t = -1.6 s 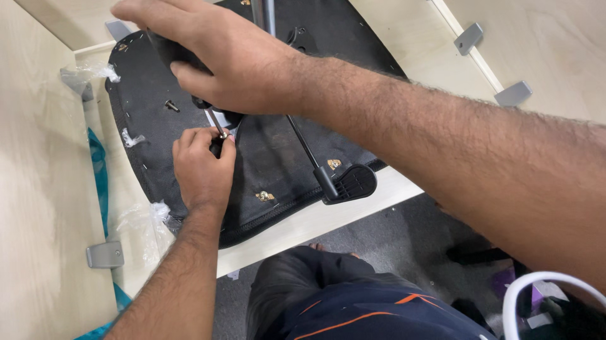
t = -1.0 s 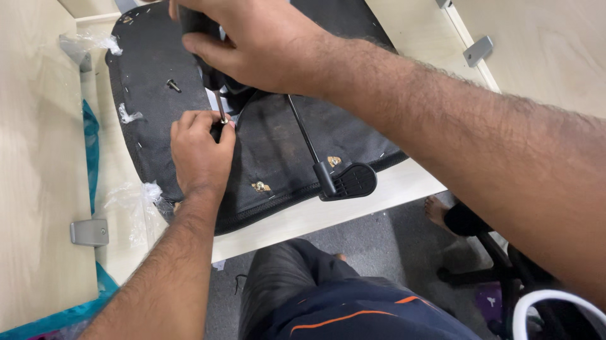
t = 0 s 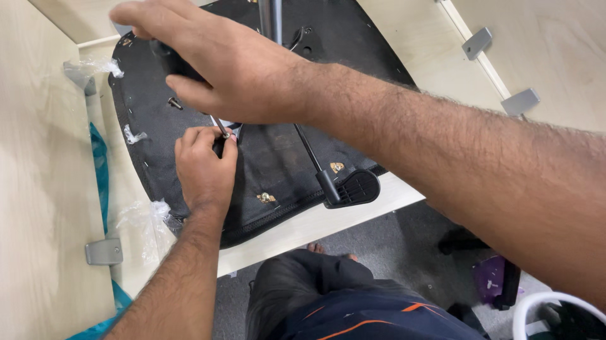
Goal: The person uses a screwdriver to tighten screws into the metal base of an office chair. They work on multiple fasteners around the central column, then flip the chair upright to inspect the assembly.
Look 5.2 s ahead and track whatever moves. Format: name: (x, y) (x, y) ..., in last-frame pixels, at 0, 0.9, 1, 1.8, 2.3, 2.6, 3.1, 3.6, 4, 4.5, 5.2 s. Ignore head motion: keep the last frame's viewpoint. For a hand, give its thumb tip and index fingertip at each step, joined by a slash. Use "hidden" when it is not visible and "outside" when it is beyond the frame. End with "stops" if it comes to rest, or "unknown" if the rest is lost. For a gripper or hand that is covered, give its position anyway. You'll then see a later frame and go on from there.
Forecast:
black-handled screwdriver: (192, 85) (205, 86) (212, 90) (218, 91) (216, 95) (219, 97) (216, 96) (216, 95) (211, 91) (208, 95) (207, 97)
right hand: (175, 74)/(118, 15) (187, 75)/(150, 27) (191, 71)/(170, 23) (199, 74)/(156, 24) (201, 76)/(153, 31) (195, 81)/(154, 34) (200, 77)/(166, 36) (194, 75)/(199, 43) (194, 79)/(152, 29) (184, 78)/(135, 29) (187, 76)/(177, 37)

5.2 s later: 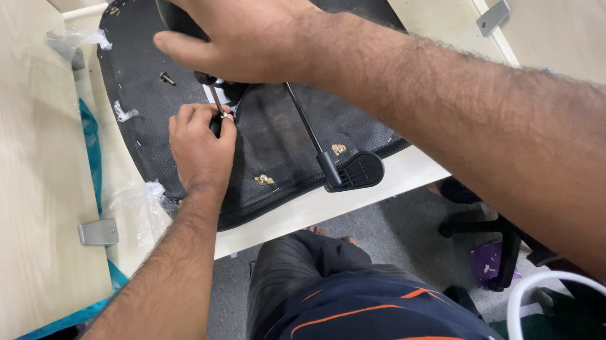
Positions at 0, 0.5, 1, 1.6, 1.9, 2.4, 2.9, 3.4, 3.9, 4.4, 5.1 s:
black-handled screwdriver: (202, 71) (203, 69) (211, 68) (217, 74) (215, 68) (205, 60) (209, 73) (199, 75) (214, 73) (206, 78) (211, 79)
right hand: (178, 47)/(165, 3) (181, 49)/(171, 9) (185, 41)/outside (200, 43)/(178, 0) (196, 47)/outside (178, 53)/(122, 12) (188, 53)/(133, 1) (167, 74)/(135, 18) (193, 59)/(148, 8) (184, 69)/(140, 25) (168, 68)/(159, 30)

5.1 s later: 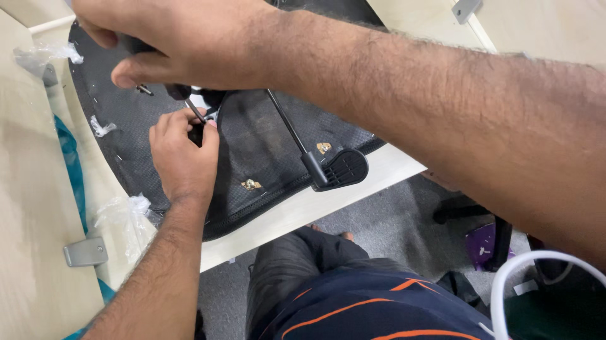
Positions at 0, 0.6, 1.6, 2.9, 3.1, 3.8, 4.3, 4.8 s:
right hand: (125, 77)/(109, 39) (129, 57)/(74, 17) (119, 49)/(59, 6) (132, 52)/(68, 18) (117, 70)/(65, 11) (139, 56)/(77, 22) (109, 63)/(85, 29) (119, 65)/(118, 36)

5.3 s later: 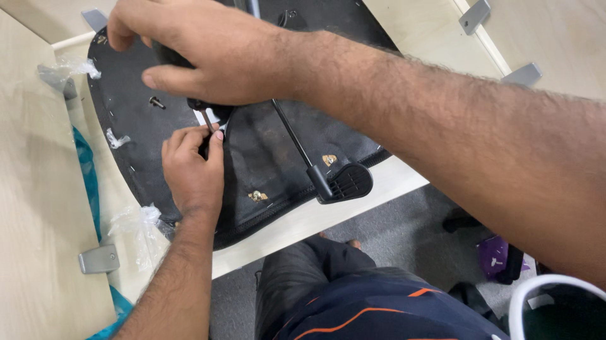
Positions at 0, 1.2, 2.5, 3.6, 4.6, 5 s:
black-handled screwdriver: (194, 96) (180, 98) (181, 106) (183, 107) (187, 112) (184, 115)
left hand: (217, 135)/(215, 134) (219, 140)/(215, 135) (219, 142)/(213, 134) (219, 145)/(213, 137) (209, 151)/(211, 136) (211, 152)/(214, 136)
right hand: (165, 72)/(123, 47) (142, 85)/(96, 66) (147, 80)/(99, 54) (147, 94)/(121, 58) (145, 103)/(104, 50) (147, 103)/(124, 63)

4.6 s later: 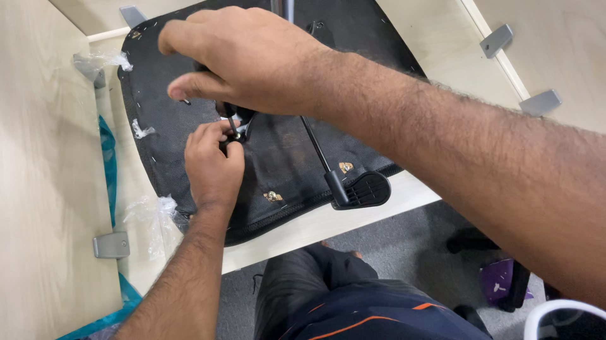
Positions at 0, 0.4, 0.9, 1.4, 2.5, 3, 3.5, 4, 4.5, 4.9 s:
left hand: (229, 143)/(233, 128) (231, 144)/(236, 128) (233, 145)/(237, 128) (237, 142)/(236, 129) (238, 140)/(236, 129) (243, 129)/(237, 131) (241, 132)/(237, 130) (240, 132)/(237, 128) (238, 134)/(235, 126) (232, 139)/(236, 125)
right hand: (183, 88)/(153, 32) (186, 89)/(171, 47) (199, 77)/(173, 55) (211, 83)/(187, 38) (198, 78)/(193, 52) (194, 78)/(155, 57) (195, 88)/(178, 64) (191, 87)/(178, 64) (203, 91)/(199, 63) (181, 100)/(202, 48)

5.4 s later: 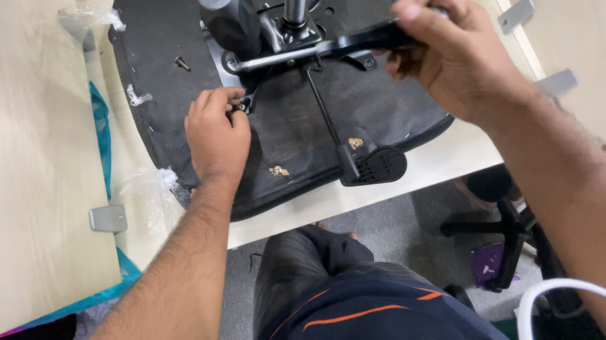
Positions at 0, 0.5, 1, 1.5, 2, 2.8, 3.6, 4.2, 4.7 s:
black-handled screwdriver: (350, 43) (446, 86) (400, 93) (398, 88) (392, 85) (402, 135) (408, 112) (434, 104) (413, 79)
metal screw: (182, 64) (182, 64) (182, 64) (182, 64) (182, 64) (190, 79) (363, 53) (388, 63) (378, 67)
left hand: (233, 114)/(240, 98) (236, 115)/(243, 100) (240, 117)/(247, 102) (241, 116)/(250, 103) (239, 116)/(249, 105) (196, 80)/(187, 74) (328, 98)/(332, 54) (254, 132)/(255, 123) (252, 129)/(248, 118)
right hand: (407, 8)/(397, 24) (395, 51)/(405, 46) (366, 69)/(374, 68) (362, 68)/(374, 59) (359, 71)/(370, 63) (384, 70)/(383, 70) (351, 71)/(357, 72) (386, 65)/(386, 58) (378, 70)/(383, 62)

